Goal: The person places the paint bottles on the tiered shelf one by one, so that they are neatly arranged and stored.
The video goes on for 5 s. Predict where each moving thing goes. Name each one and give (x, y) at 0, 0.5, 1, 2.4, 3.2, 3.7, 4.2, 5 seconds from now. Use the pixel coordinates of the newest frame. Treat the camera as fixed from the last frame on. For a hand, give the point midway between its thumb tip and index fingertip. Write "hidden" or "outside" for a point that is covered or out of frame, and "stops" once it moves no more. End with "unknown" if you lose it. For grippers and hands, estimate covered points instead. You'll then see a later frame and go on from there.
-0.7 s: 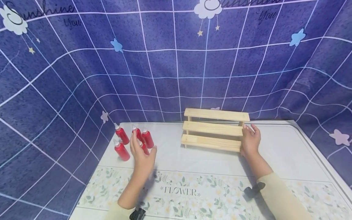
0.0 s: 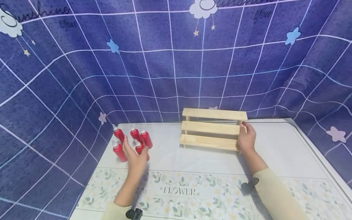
red paint bottle: (141, 151) (141, 150) (142, 151) (158, 151) (170, 143) (173, 139) (177, 136) (185, 129)
left hand: (132, 141) (135, 144) (141, 149) (156, 144) (166, 138) (170, 134) (174, 130) (181, 125)

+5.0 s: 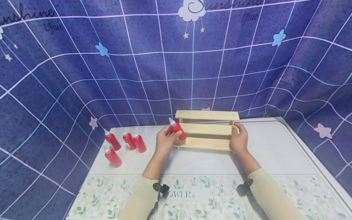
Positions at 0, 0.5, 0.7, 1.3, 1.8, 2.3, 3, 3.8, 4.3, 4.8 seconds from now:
red paint bottle: (178, 131) (180, 127) (181, 126) (183, 122) stops
left hand: (175, 127) (176, 123) (177, 122) (180, 120) (180, 123) stops

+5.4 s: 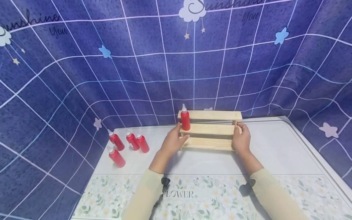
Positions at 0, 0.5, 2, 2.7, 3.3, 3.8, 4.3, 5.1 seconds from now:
left hand: (181, 128) (177, 130) (157, 129) (143, 124) (129, 123) (131, 127) (137, 135) (136, 140)

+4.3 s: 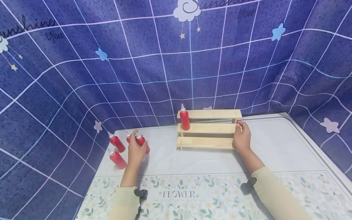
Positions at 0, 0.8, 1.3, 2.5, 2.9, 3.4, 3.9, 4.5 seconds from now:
red paint bottle: (142, 143) (143, 144) (144, 145) (151, 144) (154, 144) (156, 145) (159, 144) (162, 143)
left hand: (137, 136) (137, 141) (139, 141) (146, 138) (150, 138) (152, 138) (153, 137) (157, 136)

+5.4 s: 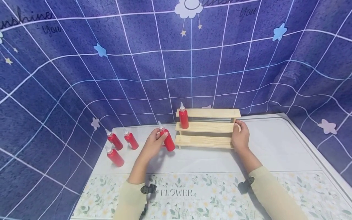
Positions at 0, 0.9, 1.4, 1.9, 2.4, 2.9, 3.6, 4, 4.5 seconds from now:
red paint bottle: (167, 139) (173, 140) (177, 138) (182, 137) (185, 136) (189, 135) (192, 133) (193, 129) (196, 128)
left hand: (162, 132) (169, 133) (174, 133) (179, 132) (183, 132) (186, 130) (189, 129) (191, 126) (193, 125)

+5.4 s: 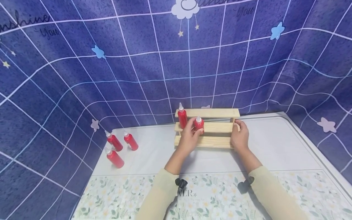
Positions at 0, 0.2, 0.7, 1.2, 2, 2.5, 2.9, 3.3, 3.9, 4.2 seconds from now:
left hand: (197, 123) (197, 122) (197, 121) (196, 121) (197, 121) (197, 121) (196, 123) (196, 126) (198, 130) (198, 132)

